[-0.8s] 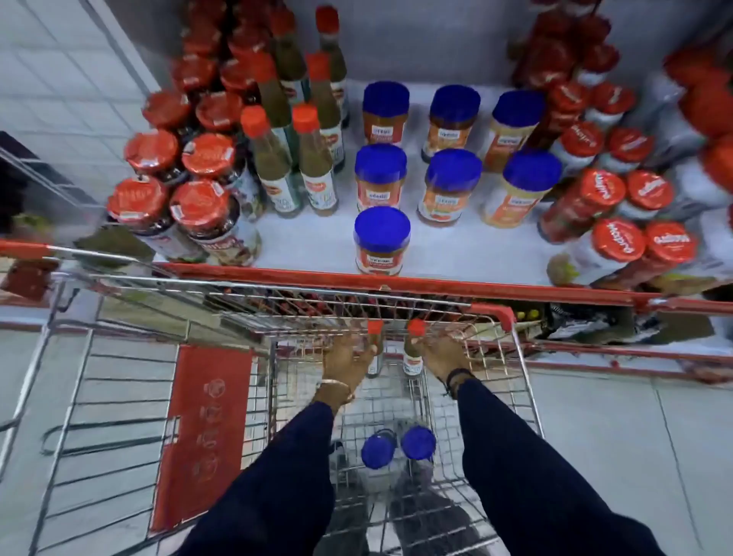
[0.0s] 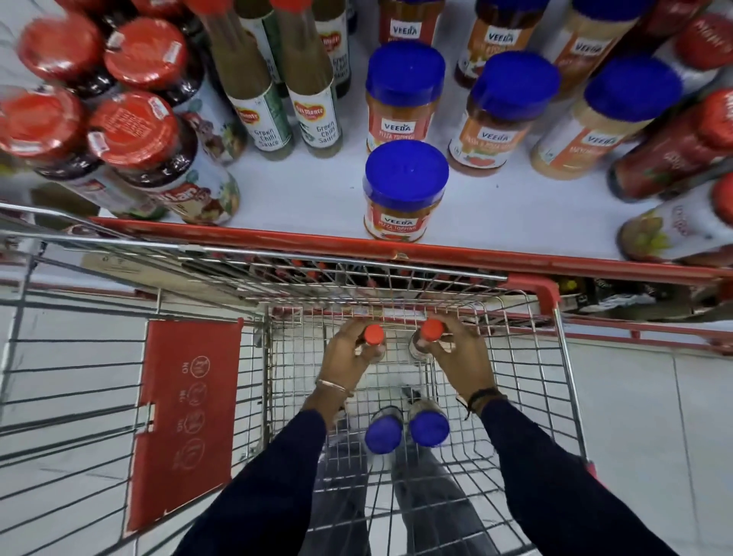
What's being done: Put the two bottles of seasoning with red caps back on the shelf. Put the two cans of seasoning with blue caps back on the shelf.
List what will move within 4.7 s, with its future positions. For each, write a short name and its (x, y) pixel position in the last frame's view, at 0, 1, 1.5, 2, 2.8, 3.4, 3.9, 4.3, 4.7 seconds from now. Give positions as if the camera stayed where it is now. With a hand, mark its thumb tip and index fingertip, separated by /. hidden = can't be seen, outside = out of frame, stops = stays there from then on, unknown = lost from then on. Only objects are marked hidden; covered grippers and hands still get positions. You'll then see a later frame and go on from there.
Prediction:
red-capped green sauce bottle: (371, 342) (201, 154) (240, 168) (233, 157) stops
red-capped green sauce bottle: (425, 340) (294, 142) (301, 162) (311, 163) stops
blue-capped seasoning jar: (385, 430) (385, 430) (385, 430) (385, 430) (389, 430) (397, 422) (509, 351) (564, 185) (541, 197)
blue-capped seasoning jar: (427, 423) (427, 423) (427, 423) (427, 423) (421, 428) (452, 415) (656, 356) (666, 198) (604, 201)
left hand: (392, 346)/(378, 331) (173, 134)/(110, 33) (228, 146)/(195, 73) (186, 177)/(157, 110) (398, 462)/(374, 411) (381, 447)/(382, 410) (516, 393)/(520, 294) (557, 207)/(583, 117) (526, 217)/(547, 138)
right hand: (422, 345)/(430, 317) (217, 76)/(307, 0) (255, 129)/(308, 90) (285, 187)/(335, 132) (426, 458)/(418, 403) (466, 439)/(453, 400) (644, 419)/(656, 310) (663, 229)/(680, 134) (617, 226)/(611, 152)

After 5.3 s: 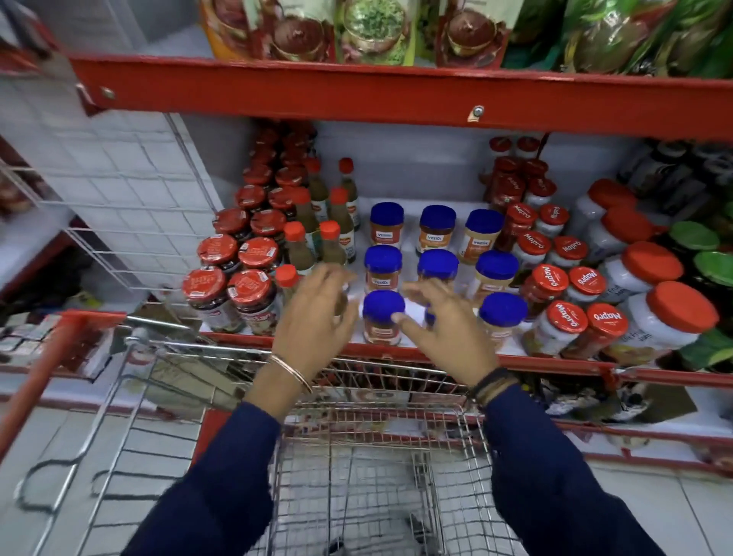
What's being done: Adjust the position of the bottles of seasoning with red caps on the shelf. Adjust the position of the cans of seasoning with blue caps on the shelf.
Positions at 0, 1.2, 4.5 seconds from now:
red-capped green sauce bottle: (290, 288) (294, 302) (305, 303)
left hand: (358, 295)/(354, 275) (299, 300)/(287, 284) (501, 364)/(507, 337)
right hand: (396, 315)/(399, 287) (322, 299)/(333, 285) (540, 347)/(526, 336)

